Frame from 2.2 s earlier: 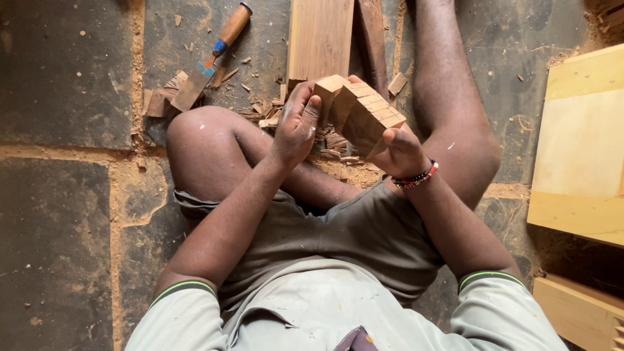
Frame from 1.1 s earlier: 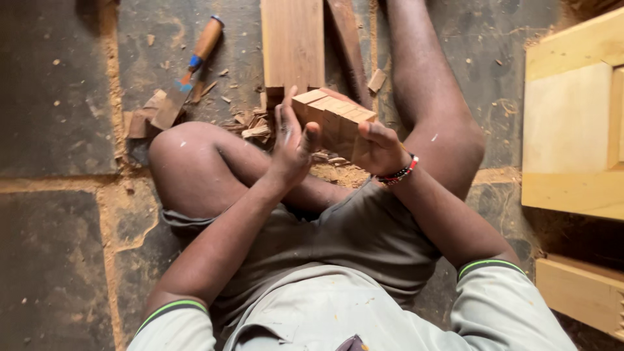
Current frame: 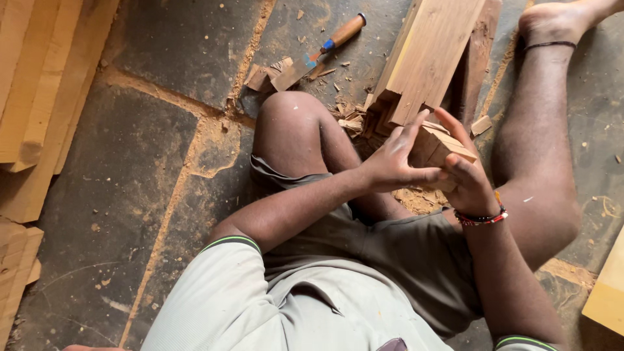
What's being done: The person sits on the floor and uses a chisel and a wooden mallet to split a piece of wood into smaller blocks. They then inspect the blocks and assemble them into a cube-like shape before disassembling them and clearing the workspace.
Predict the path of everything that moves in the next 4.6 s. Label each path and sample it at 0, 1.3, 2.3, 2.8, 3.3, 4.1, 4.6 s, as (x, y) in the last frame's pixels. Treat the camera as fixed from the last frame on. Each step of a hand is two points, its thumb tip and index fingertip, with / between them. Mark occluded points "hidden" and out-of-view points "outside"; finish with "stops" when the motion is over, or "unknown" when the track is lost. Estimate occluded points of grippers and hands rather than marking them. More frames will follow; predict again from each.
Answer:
stack of small wooden blocks: (441, 150) (463, 150) (476, 157) (480, 153) (456, 155) (447, 165) (412, 176)
small wooden block: (280, 70) (290, 65) (359, 79) (421, 120) (424, 135) hidden hidden
left hand: (439, 179)/(423, 110) (346, 64)/(334, 53) (350, 79)/(350, 59) (390, 139)/(417, 97) (398, 154)/(432, 108) (434, 183)/(403, 99) (411, 180)/(394, 126)
right hand: (455, 158)/(438, 115) (502, 146)/(468, 119) (529, 161)/(475, 114) (547, 167)/(473, 113) (531, 162)/(455, 118) (498, 169)/(446, 119) (433, 182)/(403, 136)

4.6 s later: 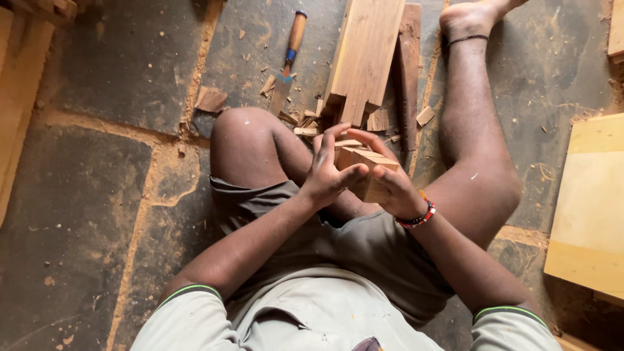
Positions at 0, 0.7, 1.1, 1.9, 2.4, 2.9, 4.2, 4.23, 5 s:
stack of small wooden blocks: (365, 170) (406, 167) (442, 167) (453, 151) (433, 162) (396, 169) (378, 189) (380, 188) (346, 143)
small wooden block: outside outside outside (228, 0) (374, 119) (354, 135) hidden hidden hidden
left hand: (364, 173)/(343, 126) (376, 185)/(361, 111) (334, 86)/(320, 42) (236, 11)/outside (363, 121)/(366, 96) (365, 133)/(357, 119) (354, 149)/(357, 157) (354, 150)/(356, 158) (308, 119)/(329, 123)
right hand: (381, 170)/(350, 134) (457, 163)/(406, 142) (511, 179)/(462, 156) (518, 164)/(476, 144) (499, 171)/(448, 141) (460, 175)/(406, 142) (407, 159)/(359, 149) (410, 159)/(360, 149) (423, 156)/(386, 137)

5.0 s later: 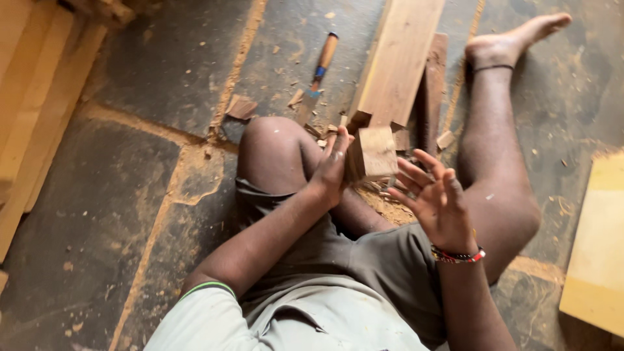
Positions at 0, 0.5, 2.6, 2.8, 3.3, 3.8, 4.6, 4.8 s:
stack of small wooden blocks: (372, 154) (205, 74) hidden hidden hidden hidden hidden hidden
wooden plank with tenon ends: (400, 59) (400, 59) (400, 59) (400, 59) (400, 59) (393, 91) (401, 85) (401, 85)
left hand: (338, 128)/(357, 133) (166, 79)/(198, 72) unknown
right hand: (452, 171)/(414, 151) (435, 162)/(405, 157) (380, 168)/(373, 161) (382, 169)/(374, 162) (405, 129)/(413, 114) (387, 135)/(394, 123) (394, 158)/(395, 136) (392, 152)/(395, 142)

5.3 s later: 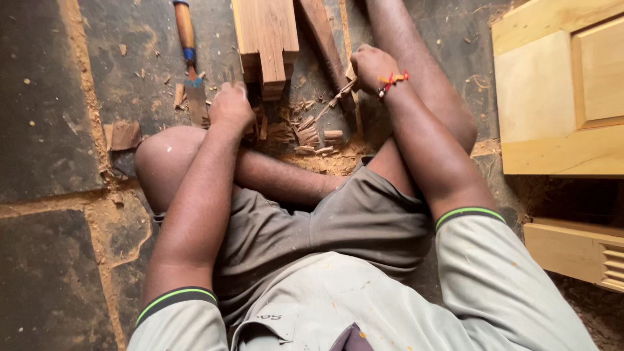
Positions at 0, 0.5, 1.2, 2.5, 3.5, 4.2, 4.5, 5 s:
handful of wood chips: (300, 132) (300, 132) (300, 132) (301, 134) (291, 125) (283, 121) (286, 118) (290, 114)
left hand: (246, 109)/(241, 91) (249, 108)/(242, 92) (247, 111)/(240, 95) (267, 125)/(251, 112) (263, 127)/(270, 117) (257, 115)/(251, 105) (261, 132)/(261, 119) (261, 131)/(263, 119)
right hand: (358, 73)/(358, 67) (355, 70)/(348, 60) (356, 74)/(353, 69) (323, 136)/(320, 126) (309, 145)/(291, 104) (297, 136)/(287, 100) (302, 143)/(290, 90) (305, 127)/(301, 89)

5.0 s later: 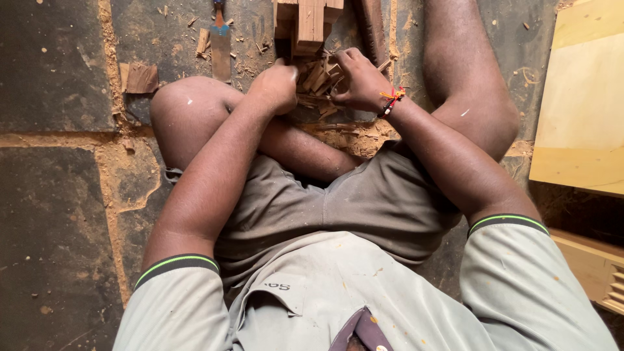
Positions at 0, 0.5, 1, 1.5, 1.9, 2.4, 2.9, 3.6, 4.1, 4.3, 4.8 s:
handful of wood chips: (316, 82) (315, 88) (312, 89) (314, 88) (335, 72) (386, 44) (411, 28) (379, 52) (329, 54) (290, 71) (262, 127)
left hand: (285, 96)/(289, 83) (292, 94)/(296, 85) (290, 85)/(299, 77) (295, 87)/(303, 70) (308, 106)/(305, 72) (320, 83)/(351, 71) (328, 93)/(342, 78) (314, 101)/(314, 81) unknown
right hand: (332, 99)/(335, 56) (324, 120)/(322, 58) (328, 113)/(315, 77) (331, 102)/(322, 64) (347, 77)/(338, 61) (391, 44)/(386, 23) (417, 21)/outside (388, 45)/(378, 27) (332, 48)/(318, 32) (298, 71)/(282, 47) (261, 164)/(222, 144)

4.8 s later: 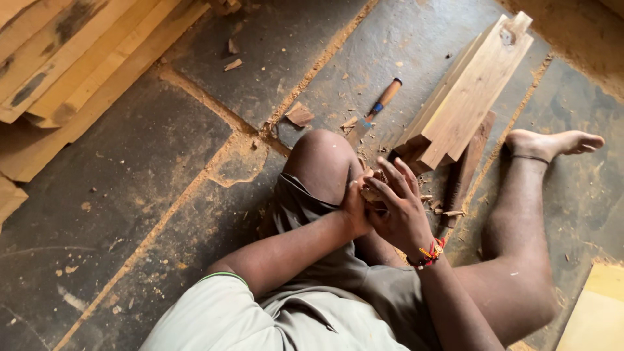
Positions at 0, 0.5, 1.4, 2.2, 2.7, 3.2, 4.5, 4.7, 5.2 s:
handful of wood chips: (373, 190) (336, 125) hidden hidden hidden hidden hidden hidden hidden
wooden plank with tenon ends: (477, 90) (477, 90) (473, 113) (505, 115) (443, 178) (362, 158) (142, 130) (125, 117) (131, 116)
left hand: (367, 174)/(388, 175) (314, 107)/(337, 106) (426, 166)/(406, 122) (426, 170)/(414, 122) (377, 248)/(361, 181) (346, 171)/(313, 119) (172, 156)/(157, 111) (161, 142)/(142, 96) (159, 137)/(140, 92)
right hand: (371, 209)/(365, 180) (396, 203)/(415, 170) (453, 185)/(454, 176) (464, 178)/(455, 175) (453, 163)/(432, 145) (377, 162)/(367, 157) (251, 232)/(243, 210) stops

